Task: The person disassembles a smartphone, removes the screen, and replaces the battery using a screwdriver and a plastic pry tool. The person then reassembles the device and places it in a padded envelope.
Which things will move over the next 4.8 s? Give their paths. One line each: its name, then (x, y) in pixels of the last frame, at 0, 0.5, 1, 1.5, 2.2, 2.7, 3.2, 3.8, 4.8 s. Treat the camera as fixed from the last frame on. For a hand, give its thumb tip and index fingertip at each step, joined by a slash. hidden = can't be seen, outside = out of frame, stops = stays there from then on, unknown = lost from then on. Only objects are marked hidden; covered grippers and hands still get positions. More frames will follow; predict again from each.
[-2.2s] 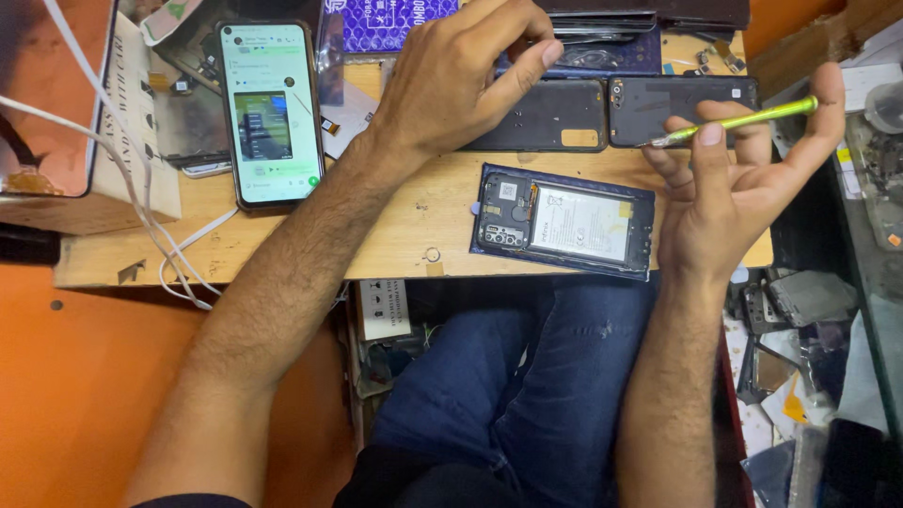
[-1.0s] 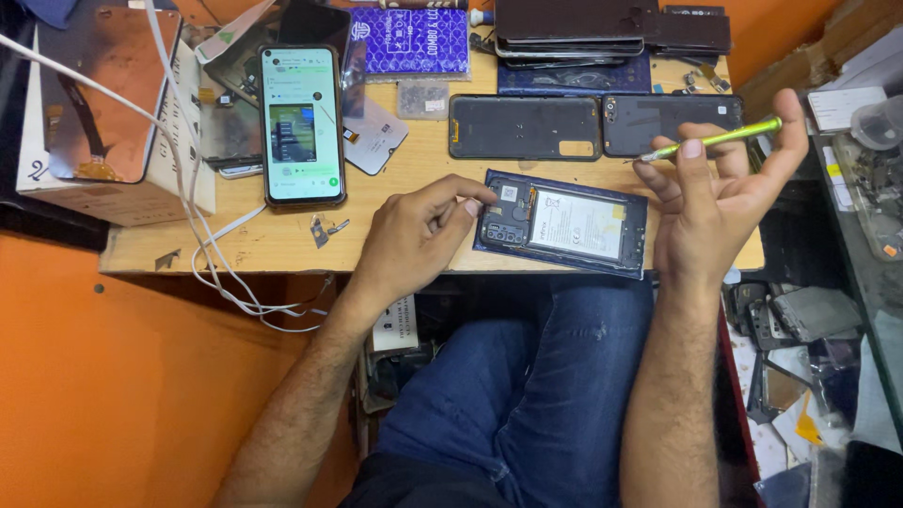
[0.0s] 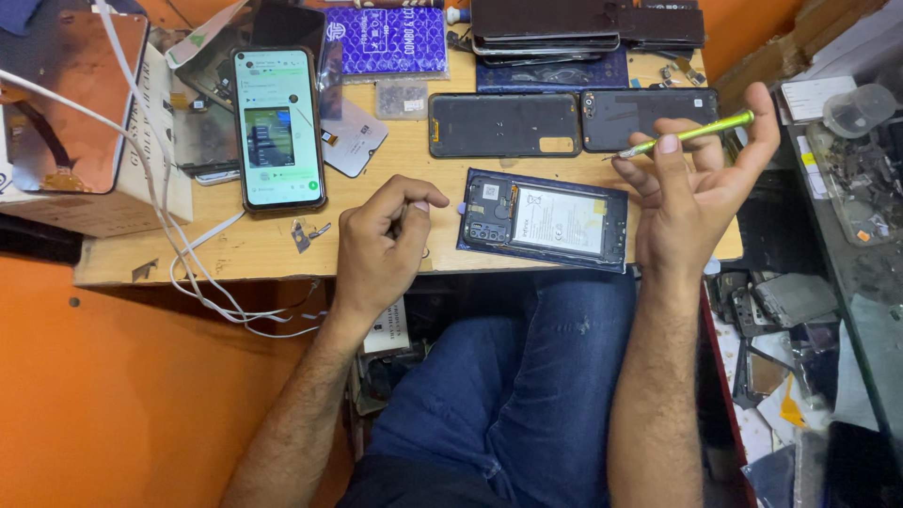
green precision screwdriver: (683, 135) (684, 136) (685, 139) (684, 139) (683, 136) (533, 128) (486, 136) (461, 145) (560, 123)
left hand: (422, 200)/(439, 201) (427, 204)/(444, 205) (430, 208)/(446, 206) (430, 207)/(447, 207) (491, 241)/(481, 191) (477, 236)/(442, 180) (472, 237)/(437, 189) (470, 234)/(443, 190) (459, 210)/(451, 186)
right hand: (667, 133)/(759, 101) (666, 135)/(759, 101) (667, 136)/(760, 104) (668, 139)/(762, 102) (666, 138)/(759, 91) (510, 158)/(594, 60) (468, 165)/(500, 73) (451, 162)/(449, 92) (553, 131)/(626, 53)

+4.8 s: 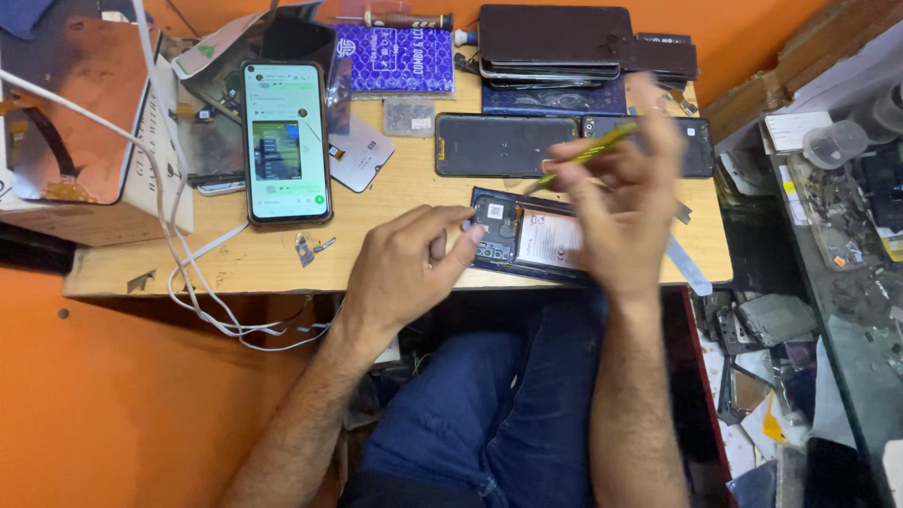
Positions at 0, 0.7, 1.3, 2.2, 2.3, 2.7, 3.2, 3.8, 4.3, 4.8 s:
green precision screwdriver: (581, 157) (711, 170) (659, 192) (599, 200) (593, 205) (588, 191) (556, 192) (536, 183) (524, 182) (635, 119)
left hand: (477, 235)/(468, 211) (526, 152)/(519, 143) (539, 223)/(534, 211) (525, 230)/(517, 212) (526, 230)/(519, 212) (497, 201)/(483, 168) (470, 183)/(464, 169) (509, 142)/(500, 129) (509, 134)/(492, 123) (502, 114)/(487, 104)
right hand: (573, 164)/(650, 95) (715, 164)/(784, 147) (620, 203)/(753, 181) (563, 212)/(673, 176) (558, 218)/(661, 183) (558, 206)/(645, 160) (530, 209)/(587, 157) (510, 203)/(533, 134) (512, 200)/(526, 140) (599, 144)/(715, 82)

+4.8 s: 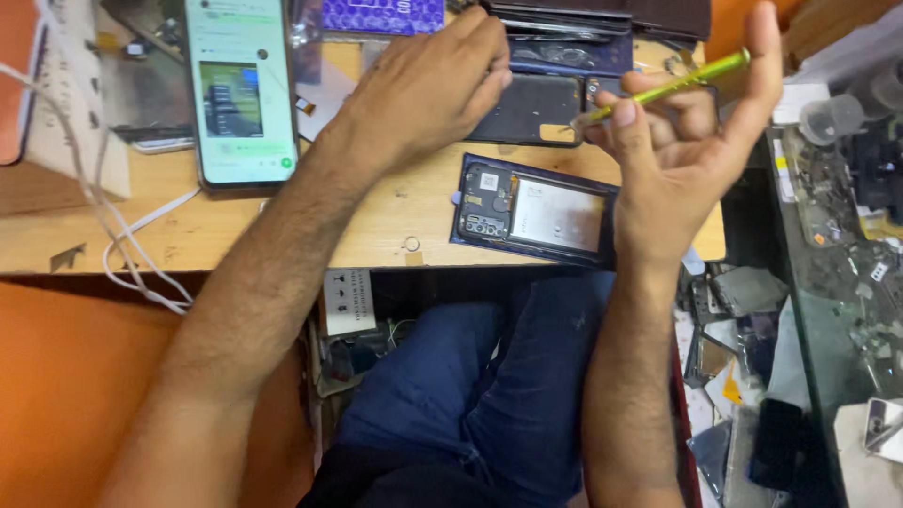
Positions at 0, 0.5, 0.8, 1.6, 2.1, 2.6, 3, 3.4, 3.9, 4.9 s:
green precision screwdriver: (663, 90) (686, 61) (664, 67) (642, 71) (521, 124) (498, 130) (488, 132) (489, 132) (684, 113) (688, 77)
left hand: (509, 75)/(492, 62) (555, 100)/(542, 80) (556, 116)/(539, 91) (553, 123)/(536, 86) (518, 1)/(493, 9) (501, 53)/(484, 45) (497, 74)/(485, 59) (492, 81)/(485, 65) (502, 108)/(493, 96) (575, 120)/(564, 98)
right hand: (620, 118)/(758, 52) (643, 103)/(796, 64) (615, 99)/(759, 52) (607, 102)/(742, 39) (496, 143)/(561, 62) (473, 143)/(498, 72) (472, 144)/(483, 66) (474, 147)/(493, 76) (646, 127)/(773, 87) (660, 104)/(805, 80)

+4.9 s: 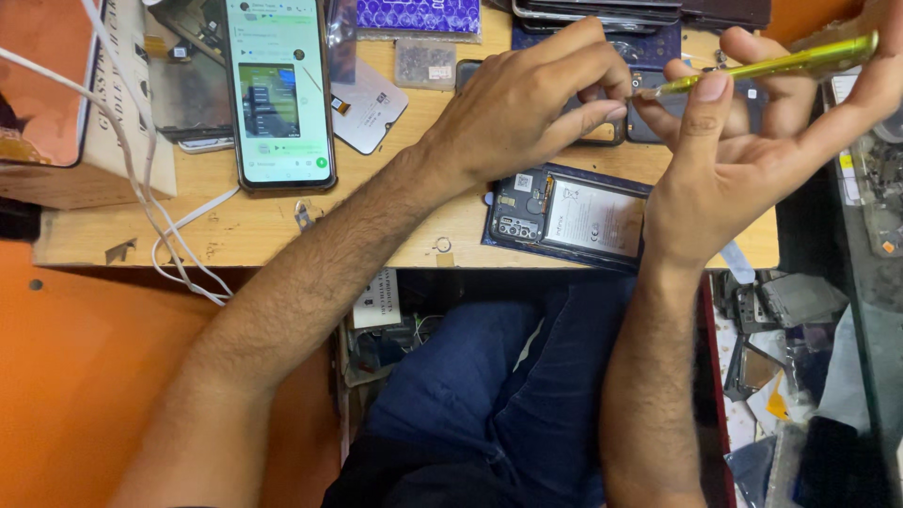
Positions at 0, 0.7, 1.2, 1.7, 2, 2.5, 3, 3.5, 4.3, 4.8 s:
green precision screwdriver: (755, 71) (730, 80) (716, 85) (553, 191) (534, 199) (507, 203) hidden hidden (537, 201) (722, 51)
left hand: (622, 119)/(611, 95) (613, 123)/(597, 100) (611, 129)/(597, 96) (571, 9)/(520, 36) (560, 3)/(516, 45) (544, 29)/(524, 23) (536, 116)/(529, 100) (529, 123)/(524, 109) (576, 63)/(562, 48) (599, 100)/(593, 82)
right hand: (720, 100)/(899, 72) (694, 114)/(860, 77) (677, 117)/(822, 72) (528, 213)/(599, 149) (511, 221)/(560, 159) (492, 225)/(514, 155) (506, 239)/(508, 173) (516, 223)/(509, 161) (522, 217)/(548, 111) (691, 82)/(881, 3)

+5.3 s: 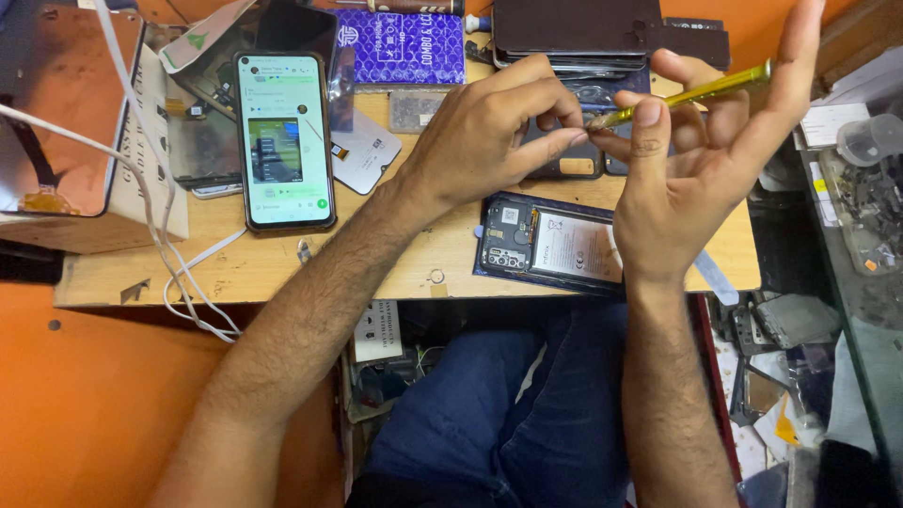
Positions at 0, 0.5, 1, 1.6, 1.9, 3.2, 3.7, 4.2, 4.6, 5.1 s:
green precision screwdriver: (680, 99) (679, 106) (596, 157) (555, 164) (565, 169) (634, 188) outside hidden hidden hidden
teal phone back cover with black inside: (553, 152) (553, 152) (553, 152) (553, 152) (553, 152) (526, 151) (539, 156) (558, 163) (739, 383) (664, 249)
left hand: (578, 140)/(568, 124) (579, 144)/(564, 129) (550, 70)/(539, 26) (517, 39)/(512, 38) (517, 49)/(497, 53) (511, 130)/(498, 115) unknown
right hand: (654, 122)/(824, 56) (641, 123)/(815, 64) (567, 175)/(661, 103) (537, 185)/(576, 111) (542, 177)/(572, 119) (618, 200)/(715, 141) outside outside (760, 491)/(700, 384) (665, 351)/(695, 259)

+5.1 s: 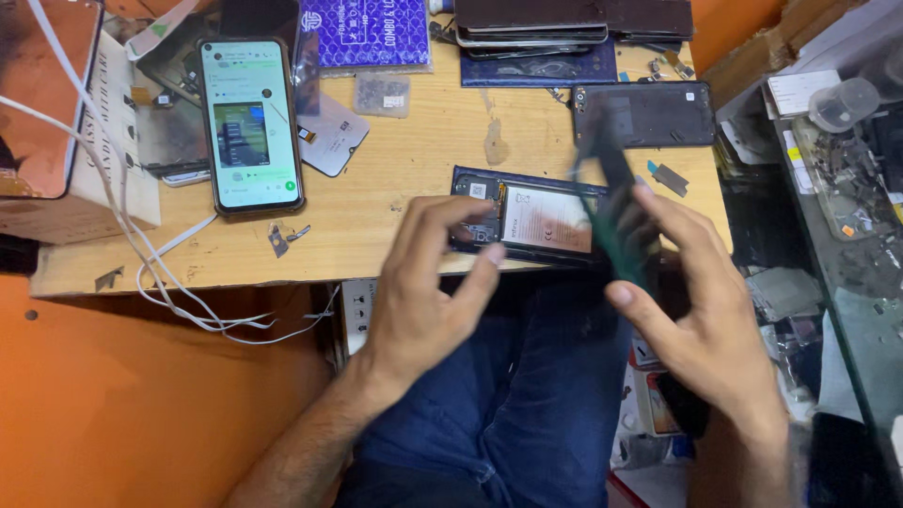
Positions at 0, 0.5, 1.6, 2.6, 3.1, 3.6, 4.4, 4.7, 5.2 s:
teal phone back cover with black inside: (615, 195) (513, 206) (520, 201) (521, 251) (550, 280) (591, 322) hidden hidden hidden
smartphone with white battery: (531, 219) (531, 219) (525, 212) (500, 255) hidden hidden (535, 323) (505, 329) (593, 305)
left hand: (496, 255)/(480, 206) (442, 241)/(443, 213) (456, 224)/(469, 186) (440, 277)/(450, 215) unknown
right hand: (613, 292)/(639, 197) (541, 271)/(533, 199) (540, 249)/(539, 194) (566, 282)/(553, 247) (590, 267)/(591, 236) (607, 328)/(598, 313) (589, 420)/(619, 344) (576, 420)/(590, 384) (611, 332)/(640, 301)

